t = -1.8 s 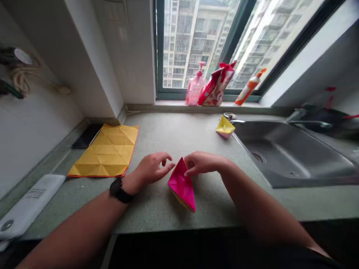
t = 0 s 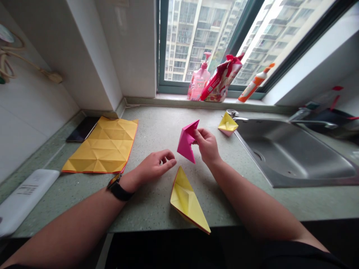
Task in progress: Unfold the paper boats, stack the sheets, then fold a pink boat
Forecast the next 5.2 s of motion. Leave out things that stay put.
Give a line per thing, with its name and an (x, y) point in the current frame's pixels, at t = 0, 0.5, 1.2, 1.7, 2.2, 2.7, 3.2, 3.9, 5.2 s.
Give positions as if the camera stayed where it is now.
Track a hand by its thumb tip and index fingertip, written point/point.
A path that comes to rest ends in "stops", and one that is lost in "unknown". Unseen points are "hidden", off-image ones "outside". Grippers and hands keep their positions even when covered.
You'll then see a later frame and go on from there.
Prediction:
pink origami paper: (187, 141) (164, 159) (167, 157) (166, 151) (164, 147) (167, 145) (160, 136) (163, 138) (160, 139)
left hand: (176, 162)/(175, 164) (167, 148)/(166, 142) (166, 144)/(165, 142) (163, 145)/(164, 137) (158, 142)/(158, 134) (160, 148)/(156, 158) (151, 140)/(154, 147) (156, 136)/(156, 151) (165, 148)/(162, 153)
right hand: (193, 130)/(192, 134) (173, 148)/(172, 149) (172, 146)/(171, 145) (173, 141)/(173, 145) (177, 146)/(181, 149) (182, 136)/(183, 139) (169, 152)/(169, 152) (171, 148)/(170, 147) (173, 148)/(174, 150)

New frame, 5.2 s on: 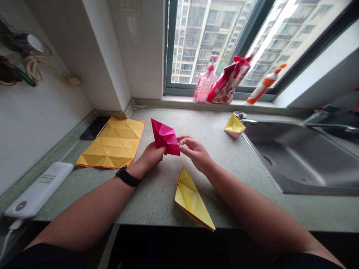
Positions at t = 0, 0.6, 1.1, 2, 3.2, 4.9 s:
pink origami paper: (165, 138) (167, 134) (171, 143) (168, 143) (177, 125) (165, 122)
left hand: (170, 147)/(167, 152) (161, 142)/(161, 150) (166, 144)/(163, 151) (155, 137)/(159, 134) (150, 129)/(147, 127) (144, 123)/(145, 129)
right hand: (178, 147)/(179, 149) (188, 137)/(190, 139) (175, 141)/(171, 137) (173, 135)/(174, 142) (187, 121)/(182, 122) (179, 119)/(175, 121)

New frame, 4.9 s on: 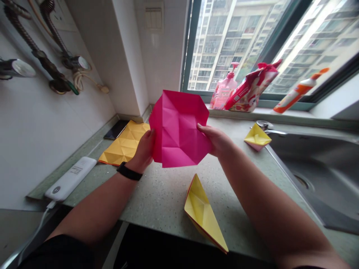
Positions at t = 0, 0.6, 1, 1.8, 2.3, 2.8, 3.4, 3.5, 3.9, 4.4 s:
pink origami paper: (179, 129) (190, 139) (182, 148) (179, 148) (181, 151) (183, 149) stops
left hand: (159, 128)/(160, 134) (173, 152)/(181, 151) (179, 167)/(184, 168) (194, 175)/(181, 152) (195, 175)/(181, 152) (195, 175)/(182, 152) (194, 174)/(181, 153) (191, 167)/(181, 151) (158, 144)/(155, 143) (158, 150)/(161, 150)
right hand: (193, 126)/(189, 128) (223, 117)/(222, 113) (190, 140)/(186, 138) (181, 150)/(177, 143) (171, 137)/(170, 128) (195, 128)/(199, 121) (189, 143)/(193, 135) (193, 141)/(194, 134) (193, 144)/(191, 141) (192, 145)/(190, 144)

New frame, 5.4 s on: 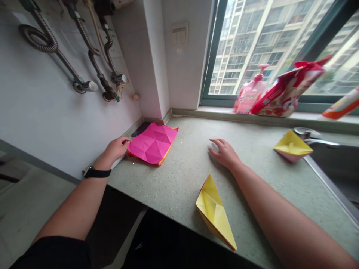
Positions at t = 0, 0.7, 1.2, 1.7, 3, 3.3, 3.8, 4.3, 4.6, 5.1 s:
yellow origami paper: (214, 211) (214, 211) (214, 211) (214, 211) (211, 207) (212, 195) (207, 183) (216, 180) (228, 160) (197, 151)
stack of nested pink and yellow paper boats: (209, 222) (209, 222) (209, 222) (209, 222) (208, 219) (207, 206) (203, 193) (206, 190) (216, 212) (216, 212)
left hand: (128, 143)/(131, 143) (162, 149)/(158, 140) (162, 147)/(159, 138) (171, 145)/(167, 135) (162, 129)/(165, 131) (180, 127)/(186, 130) (209, 165)/(209, 163) (207, 166)/(209, 163) (210, 168)/(214, 164) (193, 143)/(199, 141)
right hand: (210, 149)/(208, 141) (210, 148)/(209, 141) (210, 149)/(209, 142) (210, 149)/(209, 142) (210, 195)/(218, 192) (207, 180)/(213, 182) (208, 170)/(215, 176) (218, 162)/(223, 170) (238, 145)/(236, 156) (205, 139)/(206, 146)

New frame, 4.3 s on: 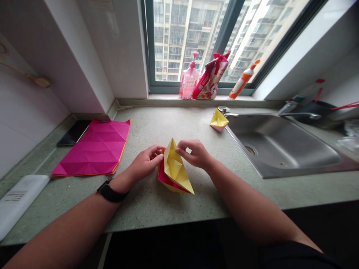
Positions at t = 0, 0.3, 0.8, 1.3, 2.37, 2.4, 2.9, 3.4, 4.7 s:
yellow origami paper: (176, 168) (184, 145) (156, 144) (155, 145) (156, 146) (158, 146) (159, 148) (155, 148) (148, 132)
stack of nested pink and yellow paper boats: (169, 180) (182, 198) stops
left hand: (166, 157)/(168, 152) (169, 158)/(172, 152) (148, 136)/(154, 133) (146, 135)/(152, 134) (149, 137)/(152, 134) (149, 137)/(152, 134) (152, 140)/(155, 135) (148, 140)/(152, 133) (139, 134)/(141, 147)
right hand: (175, 150)/(180, 155) (188, 129)/(188, 138) (159, 129)/(162, 136) (160, 135)/(162, 137) (161, 132)/(162, 133) (161, 132)/(162, 133) (162, 133)/(161, 134) (157, 139)/(160, 141) (156, 143)/(154, 145)

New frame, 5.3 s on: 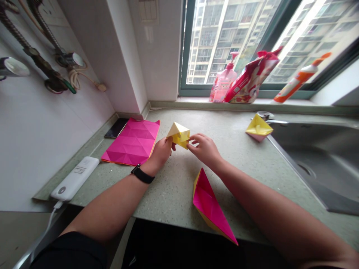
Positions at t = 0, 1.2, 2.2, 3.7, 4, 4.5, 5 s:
yellow origami paper: (179, 135) (179, 136) (176, 135) (184, 143) (179, 148) (188, 143) (188, 138)
left hand: (172, 136)/(174, 147) (176, 142)/(178, 147) (171, 139)/(174, 140) (172, 138)/(177, 129) (169, 137)/(175, 134) (175, 137)/(174, 140) (157, 126)/(158, 128)
right hand: (187, 144)/(186, 142) (183, 145)/(182, 146) (190, 137)/(189, 137) (188, 136)/(185, 141) (185, 141)/(184, 148) (189, 134)/(189, 140) (195, 127)/(193, 130)

